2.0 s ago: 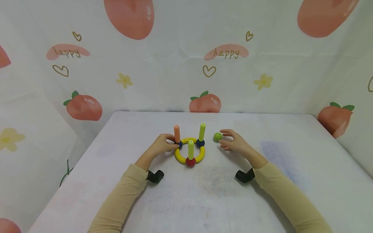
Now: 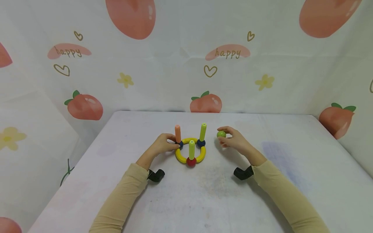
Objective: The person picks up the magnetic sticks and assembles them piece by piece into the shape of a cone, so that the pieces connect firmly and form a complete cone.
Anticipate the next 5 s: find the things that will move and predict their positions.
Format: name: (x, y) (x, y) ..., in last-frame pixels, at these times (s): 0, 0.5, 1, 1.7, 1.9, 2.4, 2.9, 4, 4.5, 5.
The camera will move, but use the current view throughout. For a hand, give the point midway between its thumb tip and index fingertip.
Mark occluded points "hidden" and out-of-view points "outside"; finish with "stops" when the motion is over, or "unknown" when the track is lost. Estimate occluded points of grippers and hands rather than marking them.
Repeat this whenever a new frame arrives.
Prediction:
yellow magnetic ring with three sticks: (191, 150) (191, 149) (195, 151) (204, 153) (206, 154) (210, 155) stops
green magnetic ball: (221, 135) (223, 133) (224, 129) (226, 124) (226, 124) (227, 126) (228, 128) (226, 127) (220, 128) (216, 130)
left hand: (177, 144) (177, 144) (182, 144) (191, 147) (192, 147) (196, 148) (197, 148) (198, 143) (200, 143) (201, 143)
right hand: (217, 134) (218, 132) (220, 128) (223, 122) (222, 123) (223, 124) (224, 126) (222, 126) (218, 127) (213, 130)

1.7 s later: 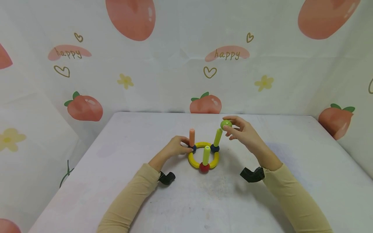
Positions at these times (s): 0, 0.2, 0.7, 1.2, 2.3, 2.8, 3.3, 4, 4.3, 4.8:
yellow magnetic ring with three sticks: (204, 154) (206, 155) (210, 156) stops
green magnetic ball: (226, 125) (226, 125) (227, 127) (228, 129) (226, 128) (220, 129) (215, 131) stops
left hand: (191, 148) (192, 148) (196, 149) (197, 149) (197, 144) (200, 144) stops
right hand: (222, 123) (222, 124) (223, 125) (224, 127) (222, 127) (218, 128) (213, 131) (211, 134) (212, 138) (212, 139)

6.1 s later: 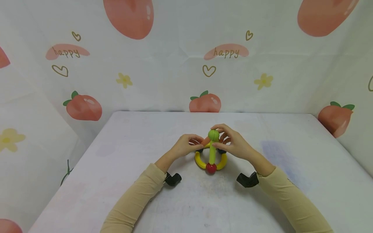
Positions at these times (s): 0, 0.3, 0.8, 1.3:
yellow magnetic ring with three sticks: (211, 156) (211, 154) (211, 149) (212, 146)
green magnetic ball: (213, 135) (213, 133) (213, 129) (214, 126)
right hand: (211, 138) (210, 136) (210, 130) (211, 128)

